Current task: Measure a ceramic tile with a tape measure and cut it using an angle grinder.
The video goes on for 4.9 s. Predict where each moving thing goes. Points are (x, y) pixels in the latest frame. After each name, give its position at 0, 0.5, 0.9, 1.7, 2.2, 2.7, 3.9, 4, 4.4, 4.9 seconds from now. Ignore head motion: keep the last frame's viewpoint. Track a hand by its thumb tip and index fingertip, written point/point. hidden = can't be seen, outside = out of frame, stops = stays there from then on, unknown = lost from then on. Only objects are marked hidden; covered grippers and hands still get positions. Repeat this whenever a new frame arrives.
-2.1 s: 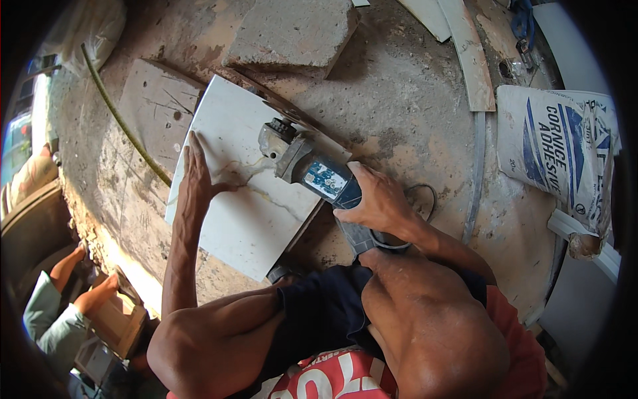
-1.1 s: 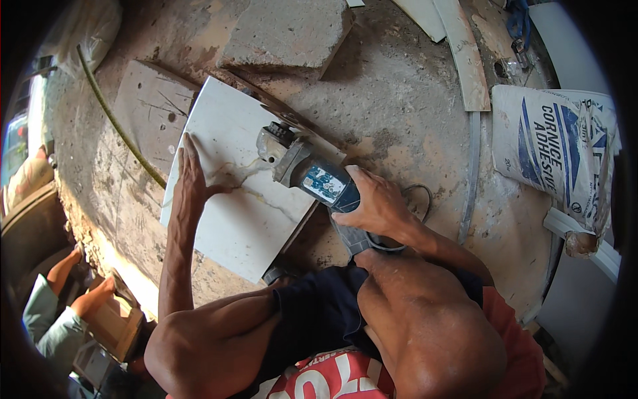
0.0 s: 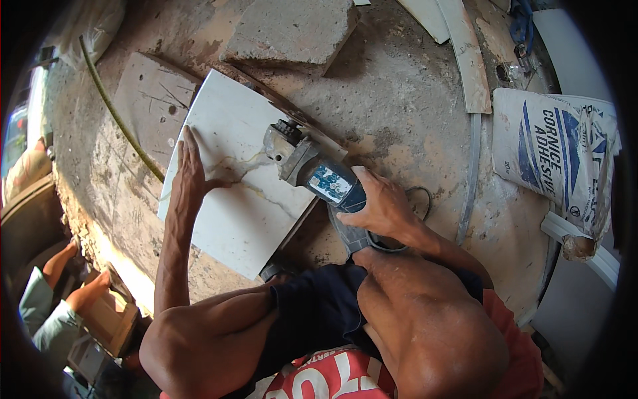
angle grinder: (321, 177) (324, 178) (326, 179) (330, 182) (332, 184) (336, 186) (340, 189) (340, 189) (344, 192) (346, 193)
right hand: (343, 214)/(355, 168) (345, 213)/(358, 174) (347, 213)/(360, 178) (349, 217)/(362, 180) (351, 220)/(364, 177) (353, 223)/(366, 179) (360, 227)/(371, 184) (360, 226)/(372, 184) (362, 228)/(374, 186) (364, 229)/(376, 186)

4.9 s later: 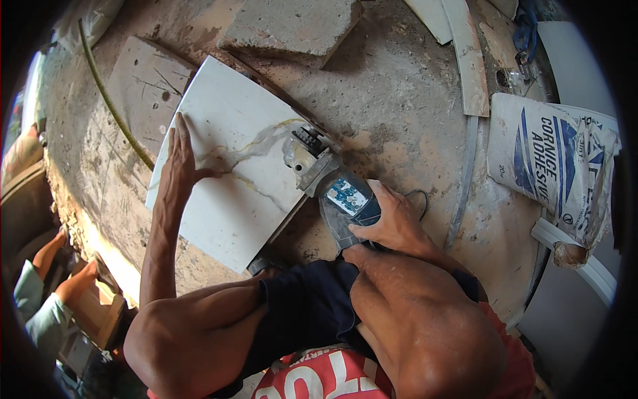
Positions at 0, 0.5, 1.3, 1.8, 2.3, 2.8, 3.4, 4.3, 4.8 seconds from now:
angle grinder: (339, 189) (343, 191) (346, 195) (348, 197) (349, 197) (350, 198) (351, 196) (338, 191) (340, 196)

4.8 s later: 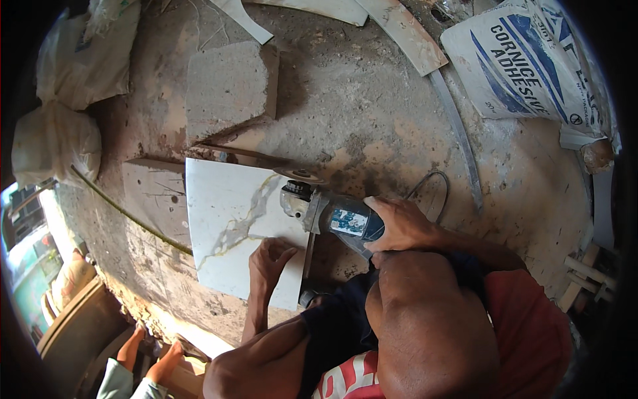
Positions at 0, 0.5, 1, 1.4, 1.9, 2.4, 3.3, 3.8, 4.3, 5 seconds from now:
angle grinder: (339, 218) (340, 218) (298, 214) (286, 218) (413, 114) (408, 110) (420, 120) stops
long stained tile strip: (407, 32) (407, 32) (407, 32) (407, 32) (407, 32) (407, 32) (386, 9) outside outside (187, 141)
left hand: (295, 250)/(281, 245) (295, 250)/(281, 244) (294, 233)/(305, 221) (284, 237)/(290, 212) (317, 273)/(307, 229) (258, 271)/(236, 232) (239, 269)/(220, 233) (231, 280)/(208, 254) (185, 252)/(162, 221) (66, 160)/(82, 138)
right hand: (370, 246)/(370, 202) (371, 245)/(370, 201) (337, 244)/(333, 197) (326, 254)/(319, 212) (418, 156)/(435, 127) (412, 144)/(431, 117) (429, 31)/(435, 27) outside/(420, 8) unknown

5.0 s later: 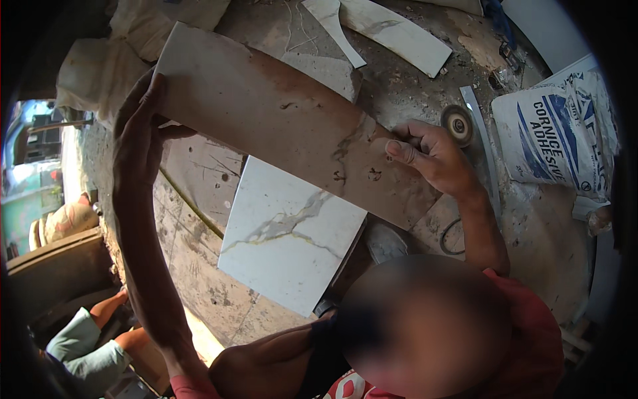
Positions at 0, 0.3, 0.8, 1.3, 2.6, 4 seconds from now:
long stained tile strip: (294, 122) (326, 132) (334, 148) (337, 150) (327, 146) (325, 144)
left hand: (159, 82)/(177, 74) (188, 90)/(202, 86) (244, 116)/(251, 114) (249, 120)/(254, 118) stops
right hand: (389, 149)/(388, 153) (432, 195)/(411, 184) (394, 194)/(387, 187) stops

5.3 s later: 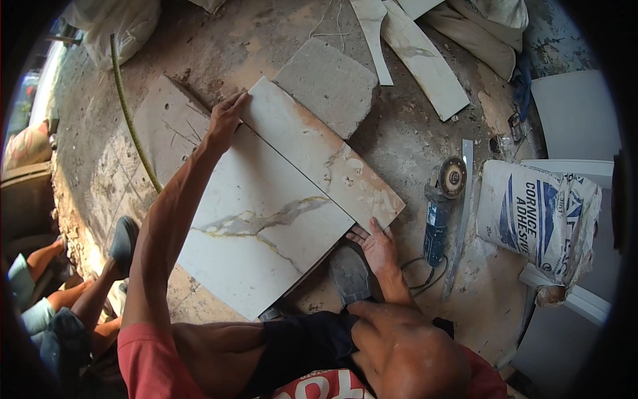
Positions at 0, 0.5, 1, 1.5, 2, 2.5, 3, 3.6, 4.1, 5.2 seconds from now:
large white marble-pattern tile: (261, 223) (261, 223) (261, 223) (261, 223) (261, 223) (261, 223) (261, 223) (261, 223) (261, 223) (204, 174)
long stained tile strip: (323, 155) (323, 152) (332, 94) (339, 72) (325, 73) stops
yellow tape measure: (130, 120) (130, 120) (130, 120) (130, 120) (145, 137) (81, 233) (119, 207) (137, 180) (136, 171) (127, 219)
left hand: (245, 94)/(253, 96) (246, 93)/(253, 93) (243, 42)/(230, 43) (213, 207)/(203, 193) (177, 189)/(184, 195) (109, 257)/(116, 251) (146, 266)/(157, 269) (152, 239)/(162, 241) (160, 215)/(162, 213) (163, 264)/(176, 266)
right hand: (375, 219)/(364, 211) (375, 218)/(365, 210) (391, 172)/(382, 162) (389, 130)/(381, 122) (405, 152)/(399, 158) (232, 162)/(254, 142) (356, 184)/(375, 172) (348, 258)/(349, 268) (314, 274)/(313, 277) (291, 95)/(287, 106)

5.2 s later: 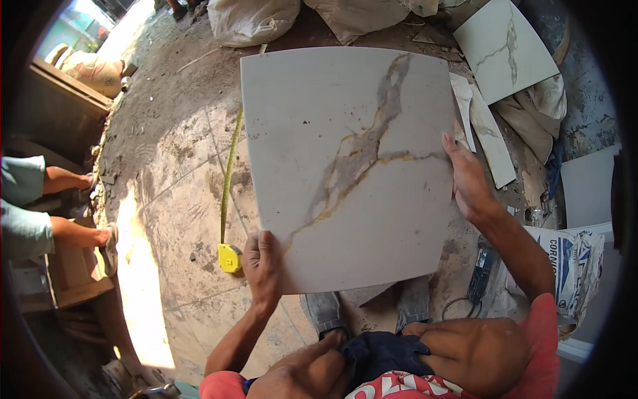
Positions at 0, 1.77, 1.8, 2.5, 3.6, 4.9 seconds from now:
large white marble-pattern tile: (351, 168) (352, 189) stops
yellow tape measure: (227, 185) (227, 185) (227, 185) (229, 144) (336, 273) (357, 257)
left hand: (269, 234)/(279, 242) (400, 225)/(421, 237) (399, 224)/(418, 237) (226, 191)/(232, 194) (259, 289)/(255, 297) (304, 272)/(307, 276)
right hand: (449, 135)/(430, 142) (317, 138)/(328, 131) (317, 136)/(327, 129) (371, 116)/(377, 115) (462, 226)/(461, 215) (457, 225)/(458, 213)

